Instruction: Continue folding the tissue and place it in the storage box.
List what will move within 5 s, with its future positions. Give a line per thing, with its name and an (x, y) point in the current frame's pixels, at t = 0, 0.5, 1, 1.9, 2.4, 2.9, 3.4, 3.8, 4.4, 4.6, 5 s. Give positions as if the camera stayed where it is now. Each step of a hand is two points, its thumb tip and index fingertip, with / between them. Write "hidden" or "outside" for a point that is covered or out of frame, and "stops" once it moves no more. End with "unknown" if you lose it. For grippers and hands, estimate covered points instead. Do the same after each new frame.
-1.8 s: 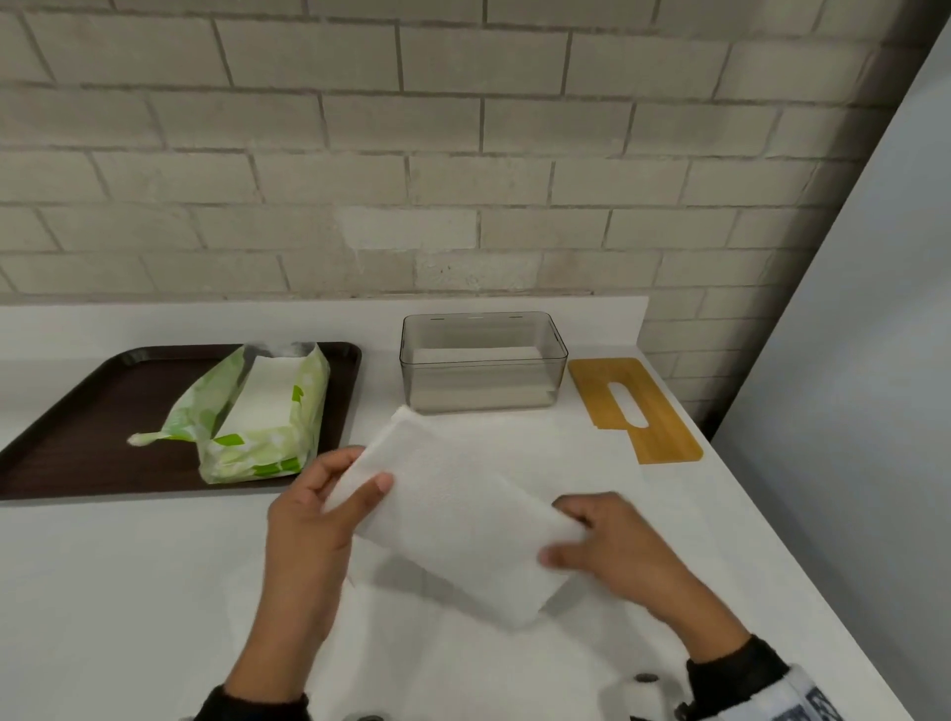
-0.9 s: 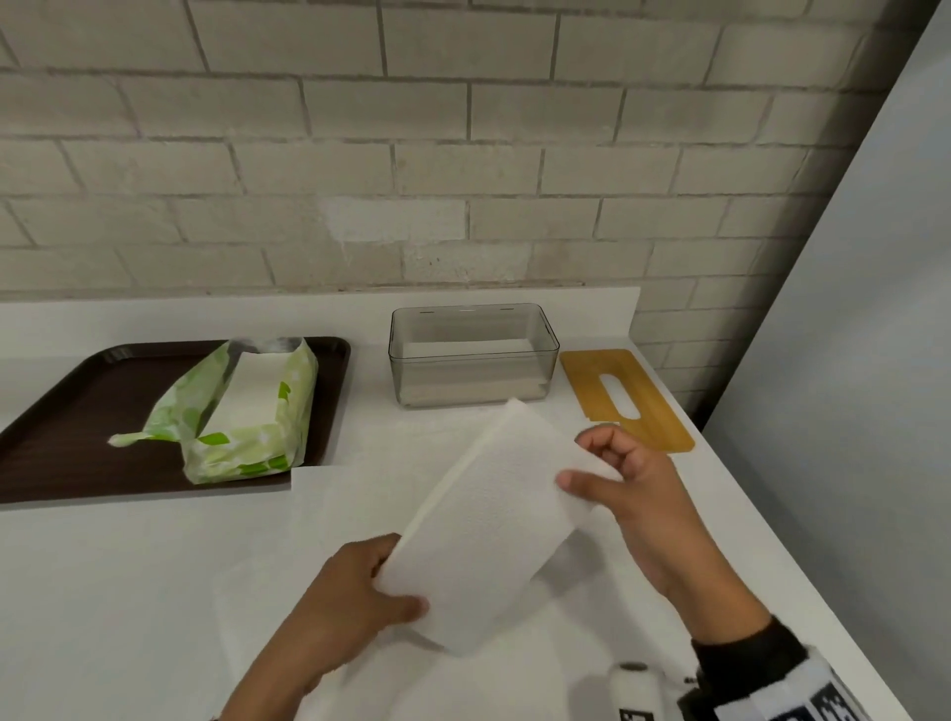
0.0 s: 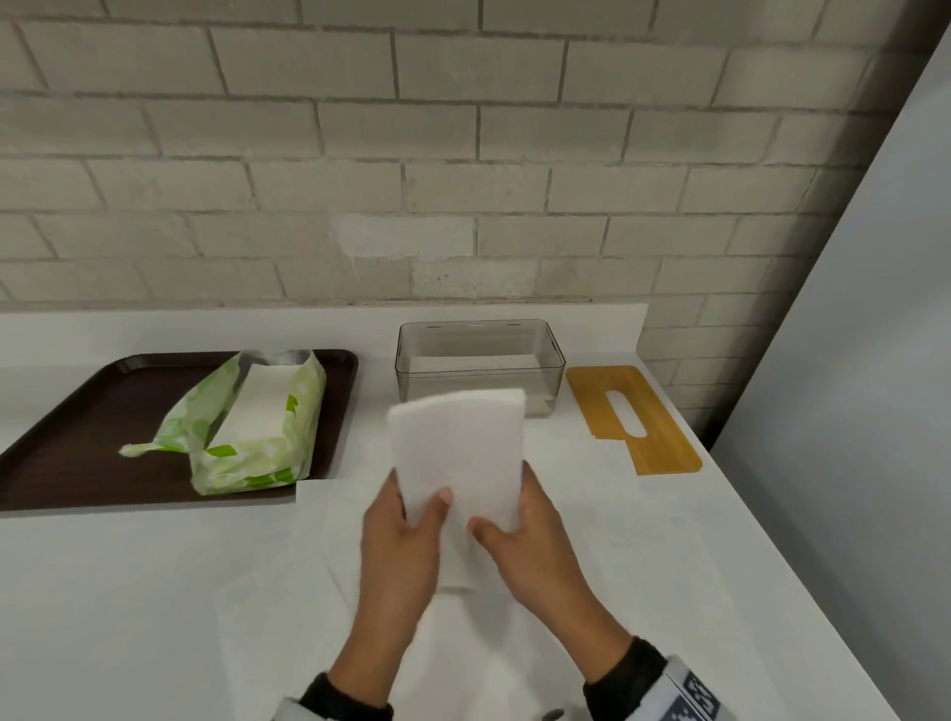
stack of folded white tissues: (459, 473) (274, 580) (310, 572) (461, 527) (447, 544) (481, 543) (480, 554) (509, 508) (510, 457) (505, 489) (517, 478)
folded white tissue sheet: hidden (452, 507) (430, 444) hidden hidden hidden hidden hidden hidden hidden hidden
left hand: (444, 484)/(439, 455) (260, 543)/(253, 526) (303, 531)/(318, 523) (440, 501)/(447, 479) (435, 485)/(418, 462) (386, 561)/(395, 555) (387, 566)/(394, 545) (464, 573)/(463, 525) (490, 481)/(476, 451) (481, 523)/(484, 481) (498, 486)/(496, 457)
right hand: (466, 512)/(479, 460) (444, 476)/(476, 463) (456, 380)/(438, 379) (480, 489)/(483, 452) (472, 590)/(468, 548) (559, 530)/(564, 512) (560, 560)/(549, 539) (567, 460)/(561, 446) (522, 464)/(539, 431) (509, 510)/(524, 473) (533, 491)/(538, 447)

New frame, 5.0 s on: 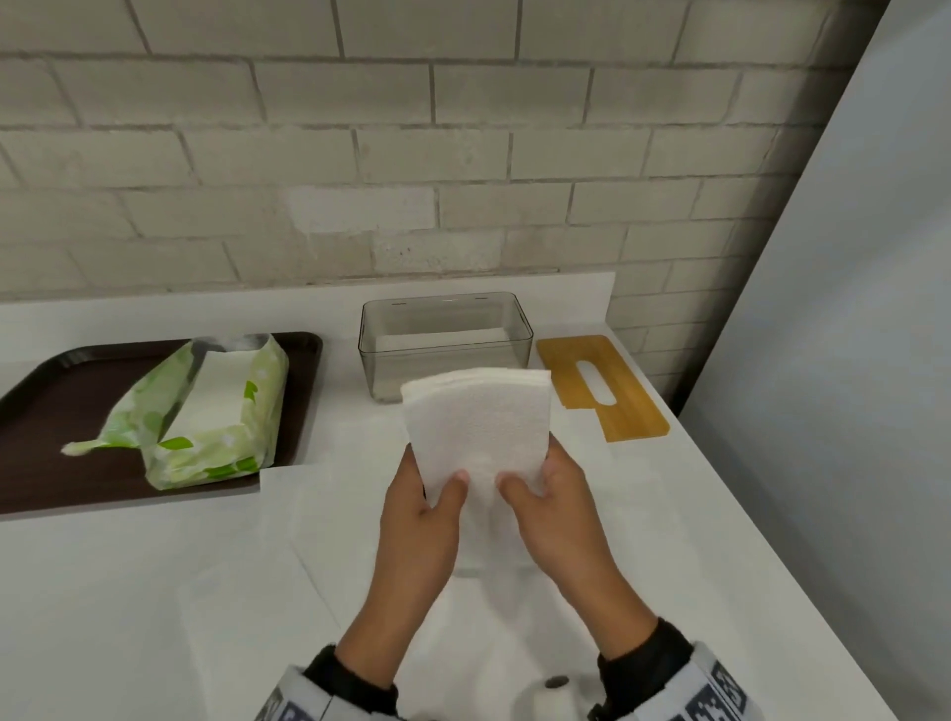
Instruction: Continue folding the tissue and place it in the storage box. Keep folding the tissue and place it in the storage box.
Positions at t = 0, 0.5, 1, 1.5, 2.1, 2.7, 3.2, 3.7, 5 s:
stack of folded white tissues: (478, 453) (814, 461) (725, 364) (436, 299) (425, 334) (440, 342) stops
stack of folded white tissues: hidden (527, 534) (541, 468) (333, 517) (305, 530) (417, 532) (422, 540) (455, 521) (393, 509)
folded white tissue sheet: hidden hidden hidden hidden hidden (590, 482) (496, 444) (460, 517) hidden
left hand: (463, 463)/(459, 433) (497, 574)/(568, 549) (480, 446)/(517, 430) (317, 521)/(322, 500) (289, 537)/(290, 524) (394, 511)/(404, 501) (394, 510)/(403, 493) (437, 463)/(450, 455) (349, 459)/(357, 457)
right hand: (499, 465)/(501, 421) (794, 477)/(798, 443) (727, 378)/(725, 334) (461, 273)/(430, 272) (452, 339)/(442, 314) (584, 410)/(579, 412) (511, 421)/(513, 414) (486, 432)/(486, 440) (584, 325)/(556, 328)

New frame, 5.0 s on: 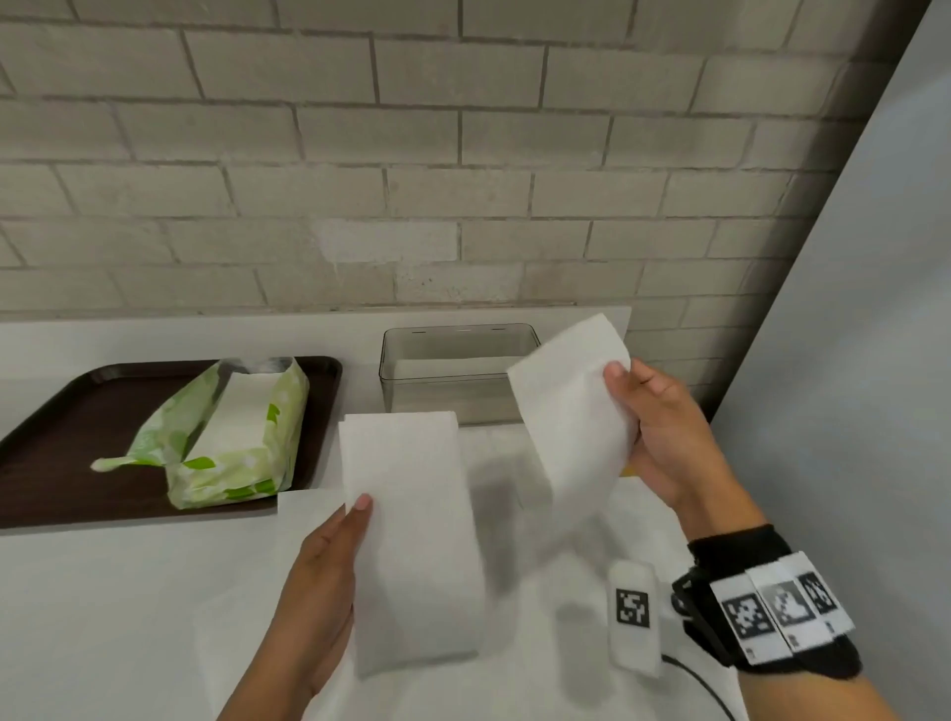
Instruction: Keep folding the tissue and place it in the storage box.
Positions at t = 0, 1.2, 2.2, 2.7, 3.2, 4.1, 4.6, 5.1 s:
stack of folded white tissues: (412, 538) (347, 592) (435, 573) (461, 537) (477, 546) (480, 590) (459, 489) (413, 518)
left hand: (373, 487)/(377, 484) (324, 565)/(337, 558) (420, 509)/(422, 482) (458, 508)/(440, 473) (395, 558)/(393, 535) (404, 617)/(417, 576) (432, 506)/(438, 471) (394, 513)/(392, 492)
right hand: (606, 363)/(578, 364) (468, 480)/(504, 455) (449, 482)/(460, 471) (473, 507)/(483, 461) (564, 526)/(572, 515) (571, 549)/(566, 532) (467, 504)/(480, 452) (482, 535)/(471, 500)

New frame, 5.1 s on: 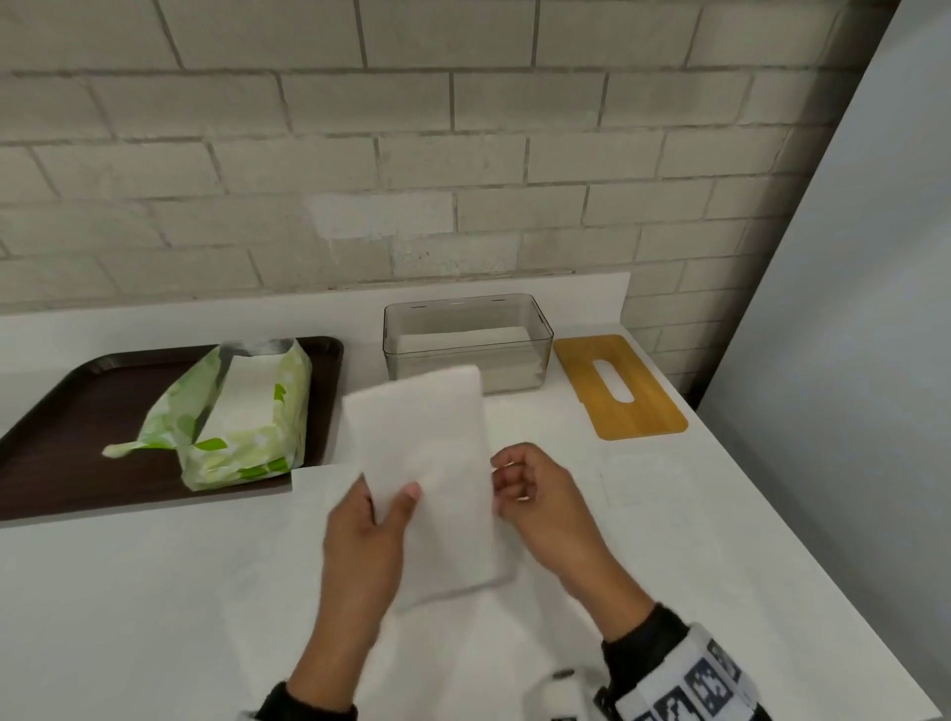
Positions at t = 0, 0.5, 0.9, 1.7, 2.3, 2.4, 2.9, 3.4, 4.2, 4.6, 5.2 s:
stack of folded white tissues: (431, 483) (324, 534) (347, 550) (365, 580) (283, 639) (284, 640) (394, 551) (451, 494) (513, 499) (502, 517) (504, 466)
folded white tissue sheet: hidden (475, 553) (476, 506) hidden hidden hidden hidden hidden hidden hidden hidden
folded white tissue sheet: hidden hidden hidden hidden (405, 511) (403, 459) (401, 543) hidden hidden hidden hidden
left hand: (412, 479)/(409, 459) (306, 514)/(304, 503) (312, 508)/(321, 483) (338, 556)/(345, 522) (251, 624)/(257, 586) (251, 610)/(249, 577) (319, 495)/(355, 492) (434, 472)/(423, 448) (424, 523)/(427, 495) (438, 537)/(433, 511) (500, 466)/(491, 446)
right hand: (498, 497)/(486, 464) (488, 538)/(481, 488) (482, 462)/(480, 440) (437, 394)/(424, 394) (403, 461)/(411, 449) (400, 410)/(405, 405) (412, 439)/(424, 460) (471, 454)/(473, 426) (578, 482)/(591, 471) (574, 548)/(551, 500) (518, 437)/(532, 383)

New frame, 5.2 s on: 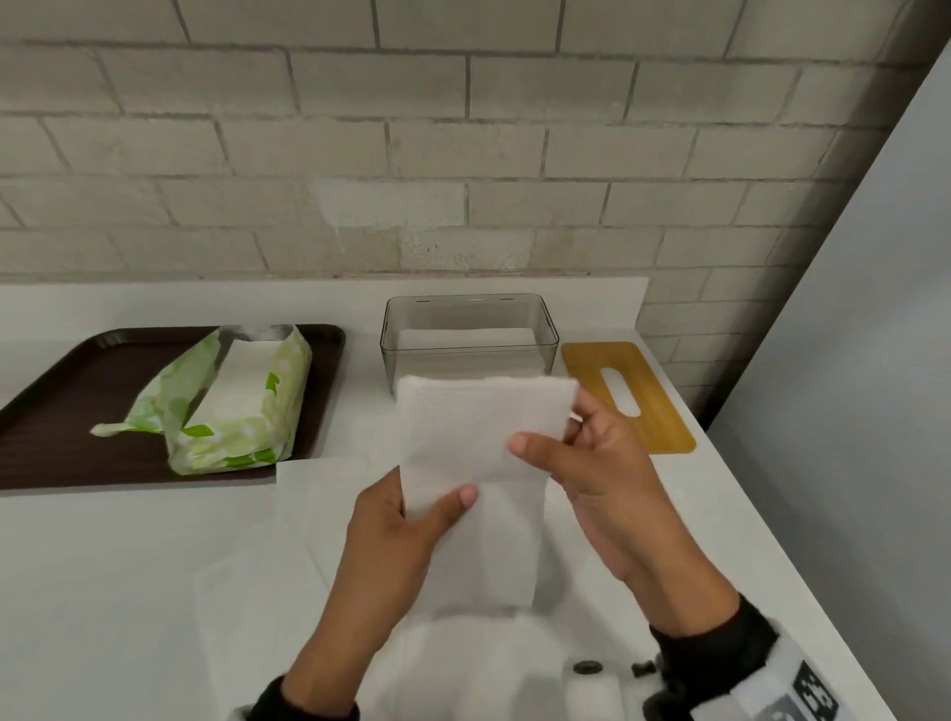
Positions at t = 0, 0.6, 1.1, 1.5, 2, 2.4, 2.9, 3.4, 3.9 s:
stack of folded white tissues: (478, 488) (468, 499) (467, 506) (468, 543) (485, 540) (483, 466) (472, 477) (282, 537) (312, 570)
folded white tissue sheet: hidden hidden hidden hidden hidden hidden hidden (469, 502) (443, 424)
left hand: (476, 487)/(469, 463) (465, 473)/(453, 446) (377, 523)/(383, 496) (389, 557)/(395, 518) (460, 605)/(460, 547) (465, 468)/(470, 445) (452, 476)/(459, 465) (265, 520)/(258, 513) (274, 520)/(287, 506)
right hand: (494, 460)/(516, 401) (471, 503)/(485, 448) (558, 501)/(553, 483) (552, 575)/(541, 533) (519, 473)/(534, 448) (505, 467)/(518, 422) (471, 516)/(476, 476) (461, 462)/(486, 453) (461, 412)/(454, 402)

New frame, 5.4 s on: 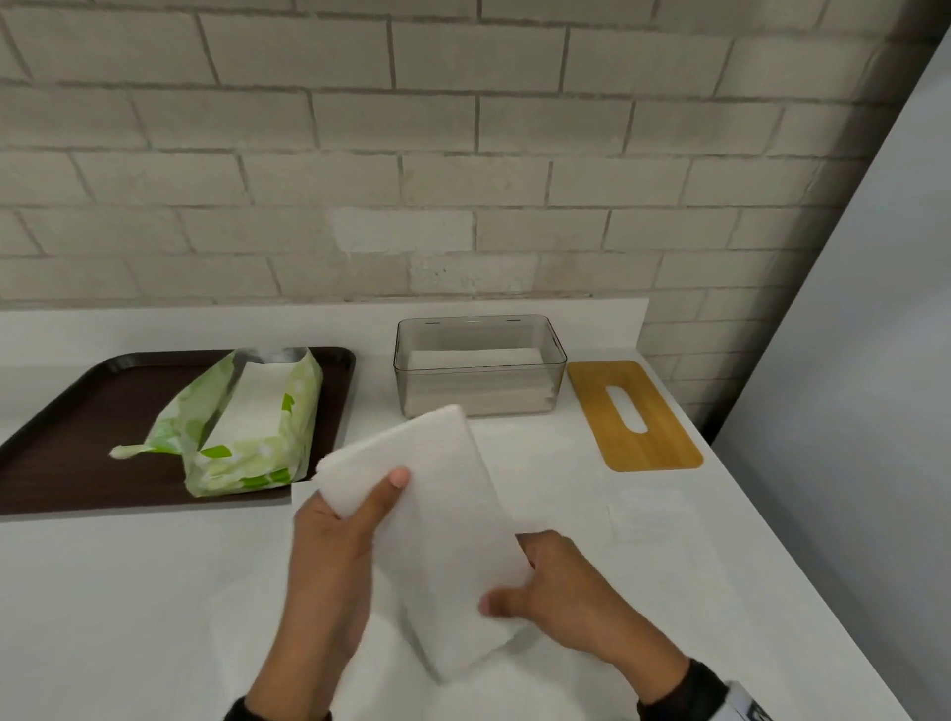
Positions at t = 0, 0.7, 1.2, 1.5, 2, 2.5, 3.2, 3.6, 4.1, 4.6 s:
stack of folded white tissues: (434, 535) (485, 560) (436, 547) (366, 558) (396, 537) (465, 553) (478, 505) (474, 530) (485, 568) (482, 562)
folded white tissue sheet: hidden hidden hidden (528, 529) (529, 472) (465, 553) hidden hidden hidden hidden
left hand: (424, 486)/(408, 461) (408, 565)/(410, 545) (433, 517)/(431, 512) (384, 539)/(369, 522) (371, 505)/(385, 489) (423, 485)/(451, 492) (471, 473)/(460, 449) (388, 514)/(380, 484) (387, 583)/(409, 544) (408, 577)/(409, 542)
right hand: (475, 599)/(469, 557) (551, 564)/(543, 524) (483, 408)/(486, 390) (540, 536)/(555, 500) (530, 394)/(515, 393) (468, 408)/(476, 418) (485, 484)/(493, 450) (548, 543)/(553, 532) (577, 593)/(563, 550) (555, 597)/(538, 550)

